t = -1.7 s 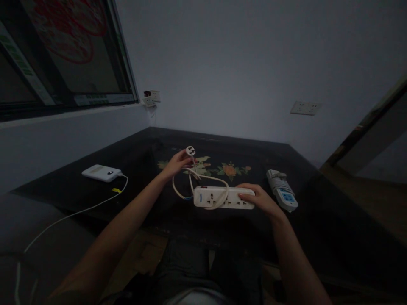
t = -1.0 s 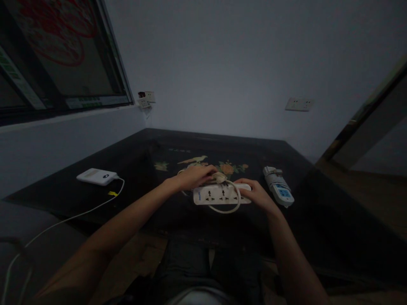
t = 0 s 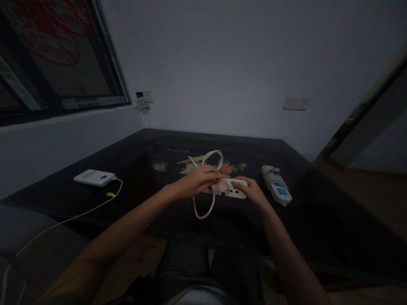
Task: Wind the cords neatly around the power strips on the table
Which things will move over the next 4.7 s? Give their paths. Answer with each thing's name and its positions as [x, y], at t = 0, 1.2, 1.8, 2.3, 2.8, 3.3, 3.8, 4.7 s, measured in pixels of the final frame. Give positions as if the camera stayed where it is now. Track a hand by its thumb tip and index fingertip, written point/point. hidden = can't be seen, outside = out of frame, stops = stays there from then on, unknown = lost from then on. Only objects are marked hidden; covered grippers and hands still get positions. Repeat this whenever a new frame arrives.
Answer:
cream-white power strip with beige cord: [221, 187] [214, 205] [212, 202] [211, 202] [212, 199] [219, 192] [218, 191] [212, 196]
left hand: [217, 182]/[229, 179] [214, 215]/[226, 210] [202, 210]/[205, 194] [202, 221]/[205, 207] [203, 216]/[210, 211] [196, 214]/[199, 218] [180, 220]/[184, 220] [207, 228]/[207, 205]
right hand: [231, 183]/[230, 183] [229, 209]/[228, 210] [220, 220]/[208, 212] [223, 221]/[215, 211] [220, 218]/[220, 217] [223, 212]/[224, 213] [223, 210]/[221, 208] [214, 211]/[211, 200]

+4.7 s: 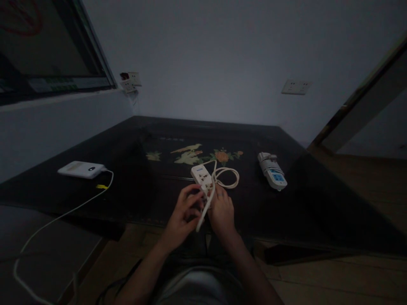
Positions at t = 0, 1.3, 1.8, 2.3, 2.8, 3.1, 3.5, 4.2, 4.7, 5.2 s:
left hand: [203, 217]/[203, 194] [179, 208]/[181, 184] [193, 209]/[190, 180] [194, 216]/[211, 190] [204, 213]/[209, 200] [203, 209]/[208, 199] [202, 206]/[204, 199] [197, 218]/[200, 213] [192, 213]/[194, 208] [214, 216]/[218, 208]
right hand: [210, 199]/[207, 188] [218, 200]/[212, 192] [217, 200]/[209, 195] [209, 199]/[201, 190] [208, 206]/[207, 179] [206, 209]/[209, 189] [230, 181]/[225, 175] [229, 167]/[231, 167] [235, 168]/[236, 168] [236, 178]/[234, 174]

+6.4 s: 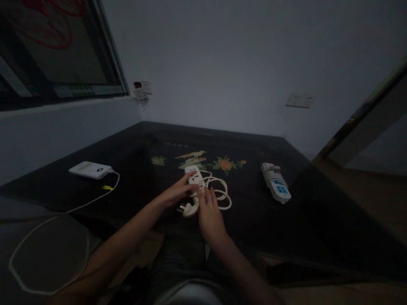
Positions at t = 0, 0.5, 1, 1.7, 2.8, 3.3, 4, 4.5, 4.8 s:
cream-white power strip with beige cord: [198, 186] hidden hidden [170, 170] [165, 157] stops
white power strip with blue sockets and grey cord: [276, 182] [276, 182] [276, 182] [276, 182] [276, 182] [275, 182] [241, 164] [230, 165] [227, 170]
right hand: [204, 206]/[197, 189] [177, 217]/[168, 201] [194, 209]/[186, 199] [223, 218]/[217, 212] [228, 216]/[220, 211] [271, 177]/[291, 166] [235, 166]/[260, 154] [237, 170]/[246, 160] [236, 169]/[243, 161]

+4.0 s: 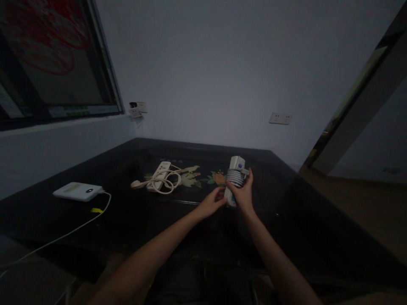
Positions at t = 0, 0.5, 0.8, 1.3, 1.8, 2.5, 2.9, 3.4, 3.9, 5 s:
white power strip with blue sockets and grey cord: [235, 179] [224, 180] [222, 186] [221, 190] [216, 190] [211, 177] [211, 182] [214, 181] [207, 178] [207, 178]
left hand: [228, 200]/[228, 190] [216, 196]/[213, 192] [213, 193]/[210, 194] [210, 190]/[209, 194] [201, 183]/[201, 188] [196, 176]/[201, 179] [200, 180]/[200, 185] [197, 178]/[202, 182] [195, 177]/[198, 180] [197, 178]/[199, 181]
right hand: [230, 181]/[251, 169] [232, 185]/[239, 175] [231, 184]/[236, 176] [234, 184]/[232, 178] [243, 180]/[239, 185] [230, 189]/[232, 186] [241, 180]/[240, 177] [247, 182]/[244, 184] [244, 181]/[240, 180] [243, 180]/[239, 179]

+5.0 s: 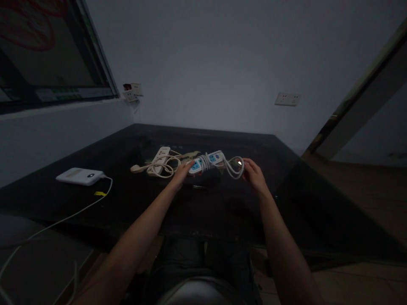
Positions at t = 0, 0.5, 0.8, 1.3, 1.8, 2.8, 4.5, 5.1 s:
white power strip with blue sockets and grey cord: [206, 162] [220, 187] [212, 161] [211, 169] [216, 170] [215, 167] [215, 163] [211, 172]
left hand: [195, 161]/[198, 165] [205, 174]/[205, 181] [195, 160]/[201, 164] [199, 166]/[200, 171] [198, 164]/[202, 170] [195, 162]/[200, 166] [194, 161]/[201, 164] [201, 167]/[202, 171]
right hand: [243, 163]/[239, 162] [243, 164]/[243, 162] [235, 170]/[233, 168] [259, 159]/[255, 160] [244, 165]/[245, 166] [238, 168]/[239, 169] [263, 160]/[261, 162] [278, 158]/[269, 159]

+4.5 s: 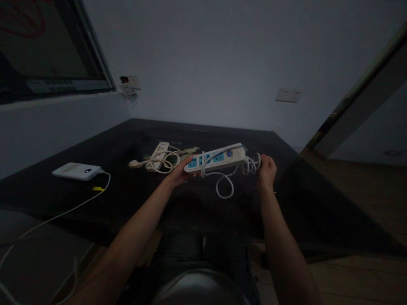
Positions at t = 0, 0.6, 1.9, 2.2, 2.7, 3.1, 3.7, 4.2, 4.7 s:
white power strip with blue sockets and grey cord: [214, 159] [210, 168] [207, 154] [204, 152] [216, 177] [209, 153] [204, 151] stops
left hand: [194, 157]/[200, 160] [200, 162]/[201, 166] [190, 154]/[197, 157] [189, 153]/[194, 155] [202, 168]/[204, 173] [191, 154]/[198, 156] [199, 160]/[201, 158] stops
right hand: [262, 156]/[261, 158] [278, 154]/[268, 155] [245, 159]/[244, 161] [229, 172]/[234, 166] [252, 157]/[251, 162] [240, 164]/[241, 166] [238, 165]/[237, 168] [239, 166]/[232, 175] [248, 159]/[240, 169]

